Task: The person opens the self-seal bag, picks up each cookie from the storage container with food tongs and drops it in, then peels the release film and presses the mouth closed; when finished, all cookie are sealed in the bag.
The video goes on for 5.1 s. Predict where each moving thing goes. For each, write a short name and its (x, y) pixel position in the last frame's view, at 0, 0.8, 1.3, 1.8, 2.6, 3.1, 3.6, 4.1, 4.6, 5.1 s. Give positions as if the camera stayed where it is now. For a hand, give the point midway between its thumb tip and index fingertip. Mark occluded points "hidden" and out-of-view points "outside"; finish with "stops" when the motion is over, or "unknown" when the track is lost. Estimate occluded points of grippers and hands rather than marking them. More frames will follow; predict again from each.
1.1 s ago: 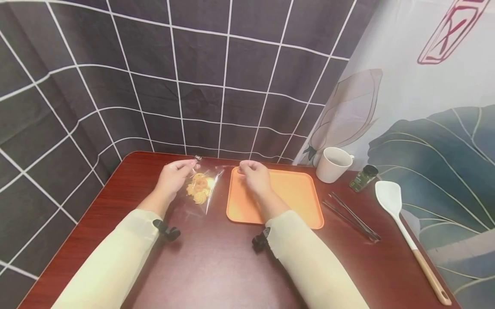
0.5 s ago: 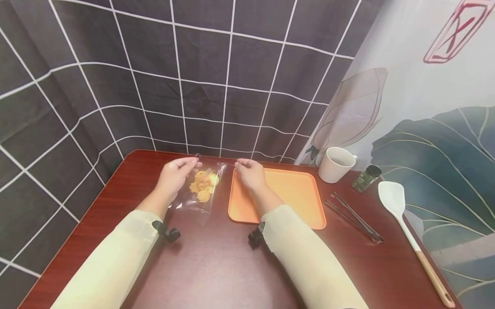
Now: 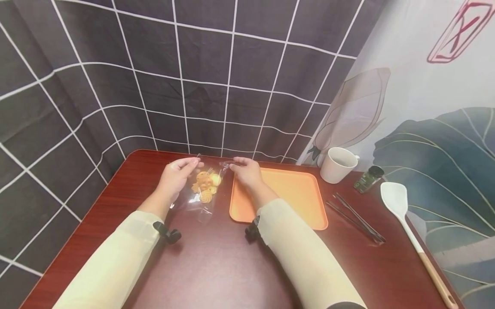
thin clear release film strip: (226, 163) (232, 163) (244, 165) (251, 166) (261, 170) (273, 173) (305, 182) (339, 192) (347, 199) (351, 205)
right hand: (234, 162) (245, 163) (259, 165) (269, 166) (282, 173) (290, 176) (324, 186) (360, 199) (369, 204) (372, 202)

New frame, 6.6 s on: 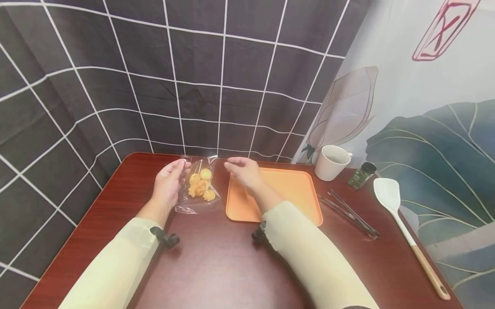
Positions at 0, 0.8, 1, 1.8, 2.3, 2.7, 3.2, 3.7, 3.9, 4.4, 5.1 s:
left hand: (187, 161) (185, 162) (183, 161) (179, 159) (178, 158) (178, 159) (179, 157) (177, 150) (178, 150) (180, 153) (190, 164)
right hand: (229, 163) (212, 164) (215, 164) (221, 162) (222, 160) (224, 159) (225, 157) (226, 152) (227, 152) (227, 155) (227, 157)

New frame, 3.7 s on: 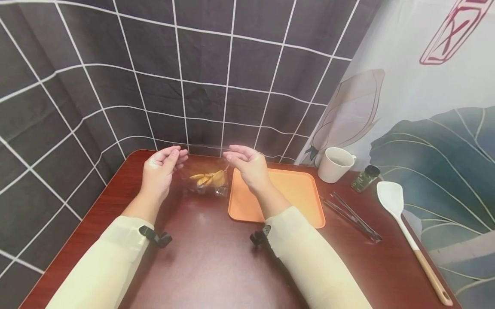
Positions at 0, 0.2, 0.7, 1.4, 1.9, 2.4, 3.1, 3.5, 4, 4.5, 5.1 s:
left hand: (182, 149) (182, 149) (185, 152) (194, 163) (197, 164) (196, 165) (198, 167) (197, 167) (189, 161) stops
right hand: (231, 152) (231, 152) (231, 154) (231, 157) (223, 162) (218, 163) (208, 164) (211, 164) (225, 160) (228, 161) (230, 163)

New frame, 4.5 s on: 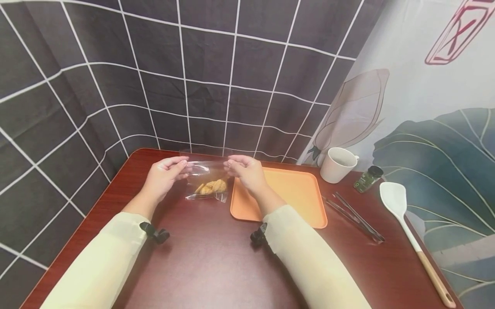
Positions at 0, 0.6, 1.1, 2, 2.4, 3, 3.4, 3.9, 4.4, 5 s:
left hand: (191, 160) (190, 164) (188, 164) (188, 165) (191, 167) (190, 167) (191, 167) (192, 165) (200, 174) (201, 176)

